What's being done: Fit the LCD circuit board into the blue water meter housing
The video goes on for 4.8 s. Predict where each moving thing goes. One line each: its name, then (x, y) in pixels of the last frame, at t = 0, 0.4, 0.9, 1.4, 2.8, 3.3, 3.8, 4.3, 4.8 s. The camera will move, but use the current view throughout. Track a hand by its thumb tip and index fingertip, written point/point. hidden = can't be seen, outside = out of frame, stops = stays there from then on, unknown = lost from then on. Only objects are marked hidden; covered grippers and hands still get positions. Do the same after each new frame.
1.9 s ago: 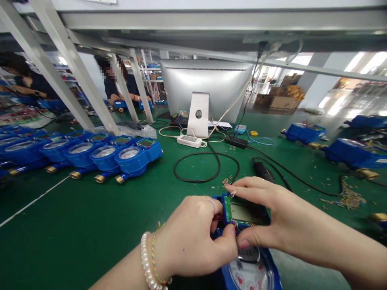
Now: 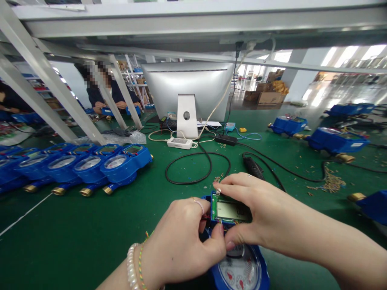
right hand: (223, 244)/(213, 192) (224, 222)/(211, 186) (231, 217)/(210, 188) (237, 218)/(211, 190) unknown

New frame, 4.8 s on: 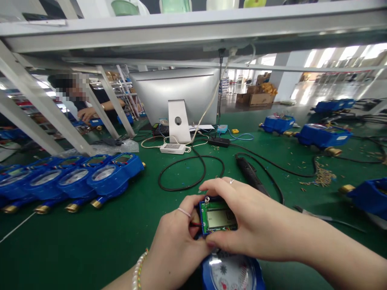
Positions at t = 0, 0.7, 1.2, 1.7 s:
left hand: (208, 237)/(208, 205) (217, 242)/(211, 205) (225, 243)/(210, 203) (227, 241)/(209, 207)
right hand: (213, 235)/(201, 191) (212, 242)/(204, 196) (242, 241)/(229, 190) (237, 238)/(248, 200)

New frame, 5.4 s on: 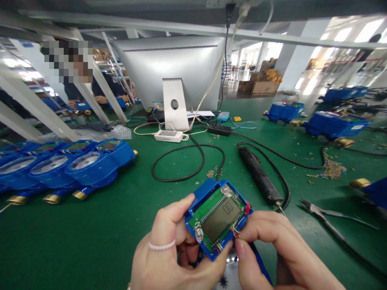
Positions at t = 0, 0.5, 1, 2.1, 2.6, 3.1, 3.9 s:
left hand: (223, 235)/(194, 198) (219, 234)/(199, 200) (229, 246)/(204, 202) (229, 259)/(207, 202) (225, 253)/(210, 204) stops

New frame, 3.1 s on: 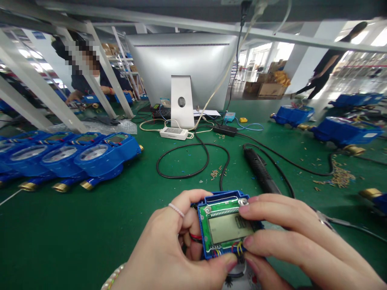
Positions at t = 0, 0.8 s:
right hand: (260, 243)/(251, 251) (256, 242)/(242, 245)

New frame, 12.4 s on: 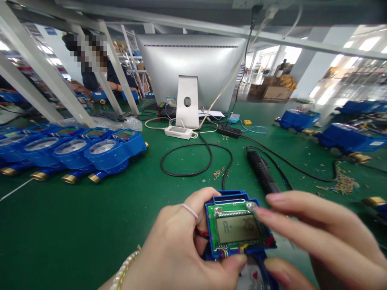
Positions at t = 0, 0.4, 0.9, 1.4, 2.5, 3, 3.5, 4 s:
green LCD circuit board in blue tray: (237, 226) (238, 216) (243, 219) (242, 204) (244, 203) (240, 200) (238, 199) (241, 192)
left hand: (238, 257)/(224, 198) (239, 246)/(231, 196) (244, 248)/(231, 192) (238, 225)/(218, 185) (232, 220)/(213, 222) (246, 277)/(211, 235) (238, 217)/(215, 217) (252, 236)/(215, 229)
right hand: (276, 250)/(268, 202) (238, 246)/(231, 185) (229, 255)/(220, 182) (224, 216)/(220, 183) (230, 211)/(228, 181) (230, 208)/(228, 180) (227, 208)/(225, 179) (237, 204)/(232, 177)

